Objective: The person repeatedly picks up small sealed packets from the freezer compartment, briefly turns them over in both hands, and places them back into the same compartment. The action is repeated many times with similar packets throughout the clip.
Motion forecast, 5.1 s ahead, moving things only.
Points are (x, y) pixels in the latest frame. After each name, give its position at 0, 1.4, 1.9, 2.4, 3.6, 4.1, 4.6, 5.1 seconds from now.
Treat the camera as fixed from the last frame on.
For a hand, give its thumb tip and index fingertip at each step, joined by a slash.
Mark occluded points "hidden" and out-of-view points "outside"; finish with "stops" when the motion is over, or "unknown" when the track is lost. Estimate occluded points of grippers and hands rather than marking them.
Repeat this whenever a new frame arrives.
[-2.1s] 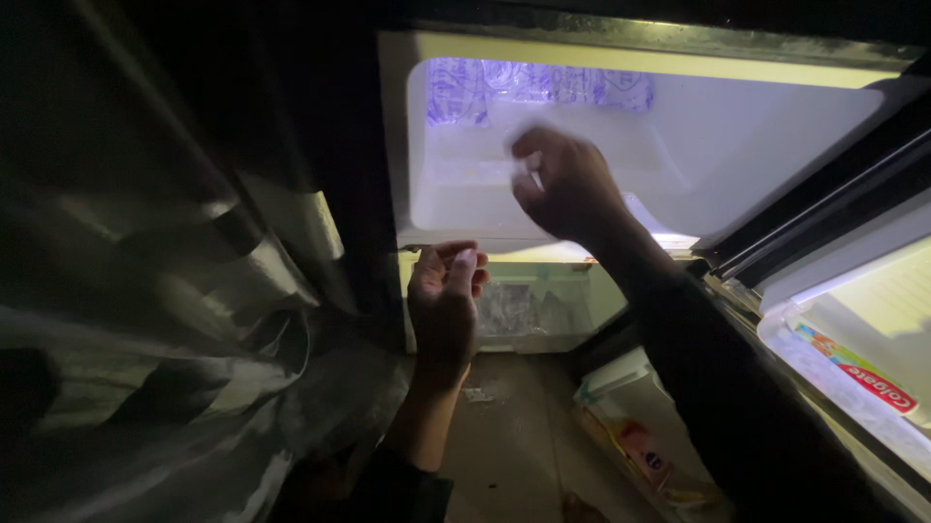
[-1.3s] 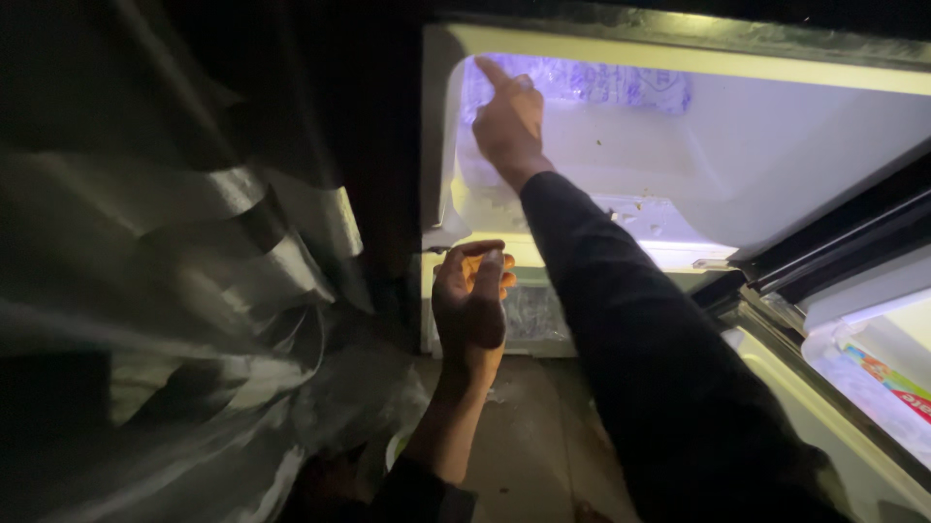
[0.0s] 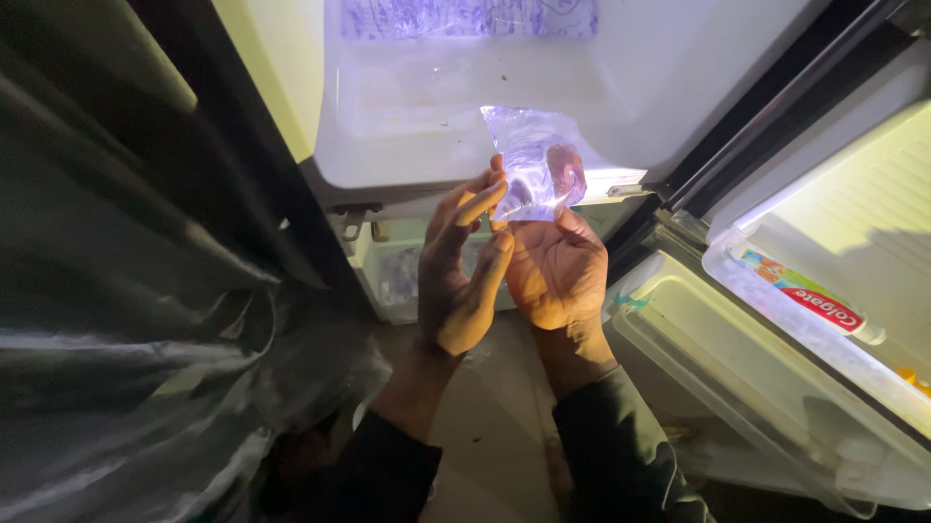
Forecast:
clear water sachet with purple print: (532, 163) (455, 157) (496, 177) (542, 219) hidden hidden hidden hidden
left hand: (508, 234)/(503, 185) (426, 206)/(466, 167) (464, 225)/(465, 174) (450, 229)/(464, 192) (458, 229)/(459, 223) (466, 228)/(470, 224) (434, 197)/(450, 198) (406, 185)/(423, 182)
right hand: (564, 208)/(524, 165) (452, 245)/(465, 179) (464, 251)/(524, 156) (575, 269)/(578, 196) (517, 242)/(513, 229) (488, 255)/(496, 237) (499, 251)/(497, 244) (403, 24)/outside

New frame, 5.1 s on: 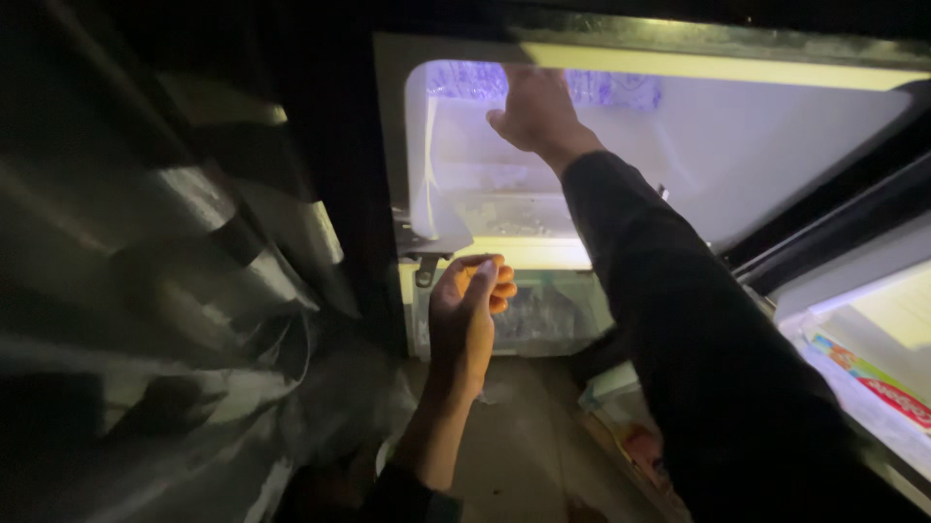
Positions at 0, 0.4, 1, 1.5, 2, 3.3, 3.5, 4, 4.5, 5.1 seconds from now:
clear water sachet with purple print: (512, 78) (520, 78) (556, 194) (595, 237) (600, 235) (562, 257) (588, 270) (597, 348) (502, 359) hidden
left hand: (489, 264)/(502, 260) (492, 266)/(502, 262) (536, 302)/(523, 257) (606, 343)/(589, 277) (566, 311)/(550, 259) (547, 312)/(542, 257) (559, 335)/(563, 281) (531, 323)/(540, 290) (482, 292)/(494, 291) (437, 270)/(455, 267)
right hand: (491, 114)/(500, 66) (496, 94)/(479, 64) (606, 231)/(601, 198) (653, 281)/(630, 244) (640, 294)/(649, 252) (543, 336)/(594, 264) (595, 338)/(621, 281) (641, 392)/(624, 350) (513, 375)/(503, 351) (429, 307)/(429, 293)

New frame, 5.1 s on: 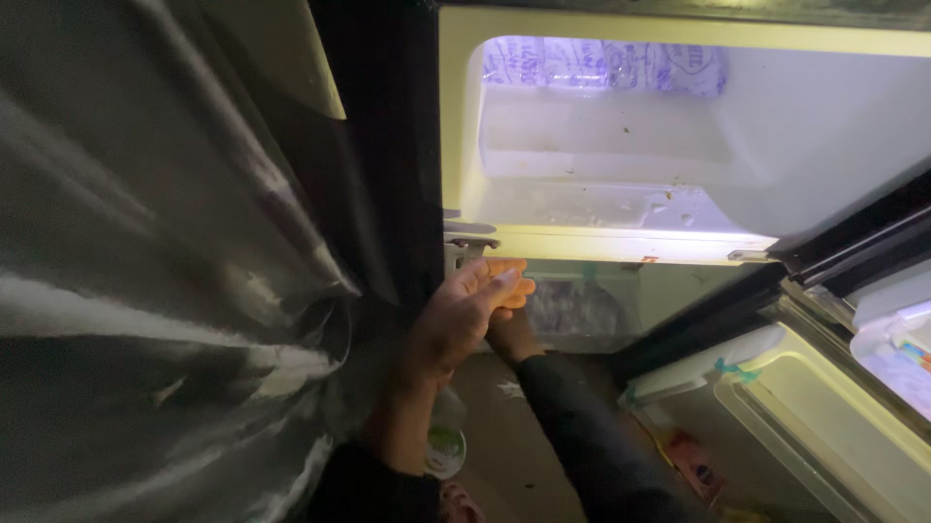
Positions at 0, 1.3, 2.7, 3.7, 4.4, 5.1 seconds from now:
clear water sachet with purple print: (514, 62) (514, 62) (586, 88) (683, 237) (670, 243) (653, 252)
left hand: (512, 269)/(524, 264) (546, 263)/(561, 244) (576, 269)/(585, 247) (702, 352)/(705, 292) (648, 305)/(646, 257) (643, 344)/(651, 289)
right hand: (476, 300)/(476, 285) (563, 123)/(558, 102) (620, 77)/(628, 65) (741, 304)/(739, 245) (706, 323)/(729, 287) (643, 349)/(664, 299)

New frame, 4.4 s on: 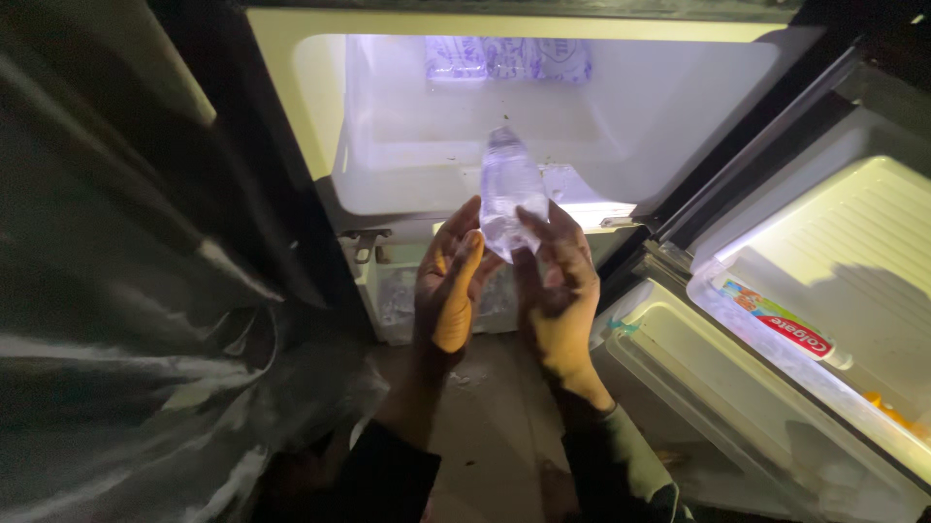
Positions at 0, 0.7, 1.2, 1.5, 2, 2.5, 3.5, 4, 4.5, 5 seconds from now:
clear water sachet with purple print: (511, 193) (486, 202) (508, 238) (513, 278) (465, 329) hidden hidden hidden hidden hidden
clear water sachet with purple print: (455, 57) (455, 57) (455, 57) (455, 57) (455, 57) (455, 57) (455, 57) (455, 57) (437, 55) (490, 88)
left hand: (474, 241)/(478, 204) (461, 270)/(460, 223) (464, 272)/(472, 237) (416, 242)/(427, 222) (395, 222)/(417, 211) (391, 214)/(410, 204) (422, 216)/(431, 207) (412, 219)/(422, 209) (412, 212)/(426, 208) (443, 230)/(449, 224)
right hand: (517, 249)/(522, 215) (465, 276)/(462, 228) (535, 275)/(548, 245) (556, 291)/(550, 266) (485, 330)/(474, 317) (462, 278)/(451, 269) (483, 146)/(474, 151) (420, 47)/(450, 48) (433, 48)/(452, 23) (538, 86)/(515, 68)

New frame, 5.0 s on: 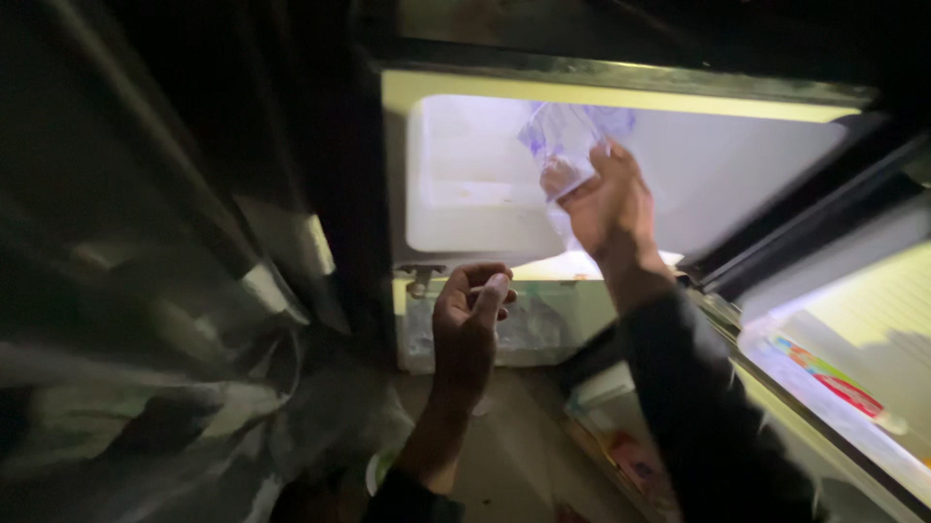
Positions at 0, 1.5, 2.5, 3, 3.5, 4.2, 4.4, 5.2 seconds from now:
clear water sachet with purple print: (564, 153) (587, 246) (544, 272) (580, 296) (558, 375) (524, 315) hidden hidden
left hand: (499, 281)/(503, 275) (546, 303)/(531, 259) (513, 304)/(537, 272) (533, 323)/(543, 294) (491, 296)/(501, 277) (504, 292)/(507, 279) (509, 293)/(510, 282) (502, 287)/(503, 275)
right hand: (599, 148)/(574, 127) (632, 296)/(631, 258) (530, 349)/(558, 294) (625, 332)/(634, 287) (589, 375)/(577, 356) (535, 316)/(536, 306) (524, 309)/(528, 304) (568, 314)/(561, 310)

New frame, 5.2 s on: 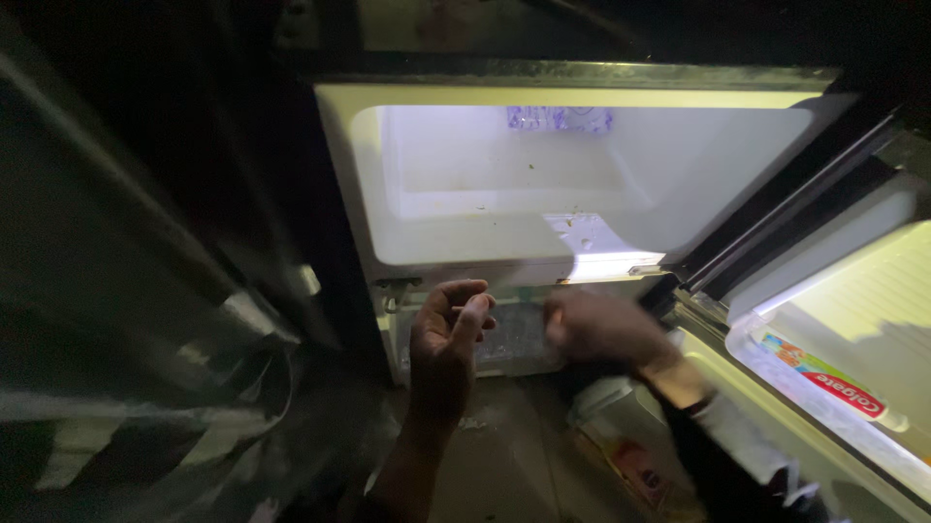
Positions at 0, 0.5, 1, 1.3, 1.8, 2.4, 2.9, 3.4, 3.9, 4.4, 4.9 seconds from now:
clear water sachet with purple print: (529, 118) (529, 118) (524, 121) (522, 124) (562, 160) (571, 242) (568, 248) (540, 260) (496, 277) (548, 303) (555, 405)
left hand: (481, 302)/(483, 290) (484, 299)/(486, 288) (491, 296)/(493, 286) (490, 294)/(492, 284) (503, 313)/(507, 302) (568, 370)/(560, 310) (574, 371)/(568, 316) (497, 308)/(495, 265) (488, 335)/(482, 296) (514, 335)/(522, 298) (468, 304)/(488, 299)
right hand: (555, 326)/(549, 321) (533, 120)/(528, 109) (529, 127)/(525, 126) (528, 95)/(535, 91) (594, 167)/(587, 159) (612, 282)/(582, 255) (606, 285)/(578, 258) (576, 317)/(587, 318) (497, 354)/(478, 318) (558, 371)/(569, 307) (576, 403)/(551, 385)

